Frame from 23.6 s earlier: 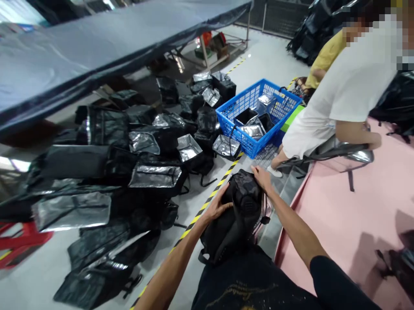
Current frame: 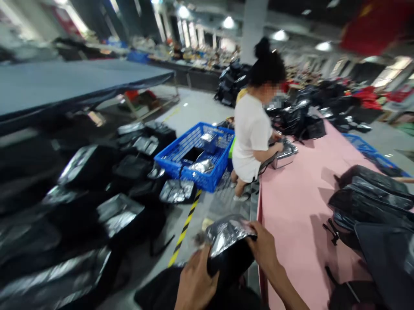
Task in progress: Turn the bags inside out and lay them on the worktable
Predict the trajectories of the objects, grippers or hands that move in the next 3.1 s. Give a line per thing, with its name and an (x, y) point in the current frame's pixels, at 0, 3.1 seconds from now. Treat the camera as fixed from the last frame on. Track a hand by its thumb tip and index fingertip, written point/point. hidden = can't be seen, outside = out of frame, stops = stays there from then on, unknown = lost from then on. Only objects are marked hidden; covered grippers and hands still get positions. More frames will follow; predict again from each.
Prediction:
black bag with silver lining: (223, 254) (205, 258)
left hand: (213, 267)/(213, 247) (187, 252)/(186, 244)
right hand: (247, 236)/(245, 227) (223, 228)/(226, 219)

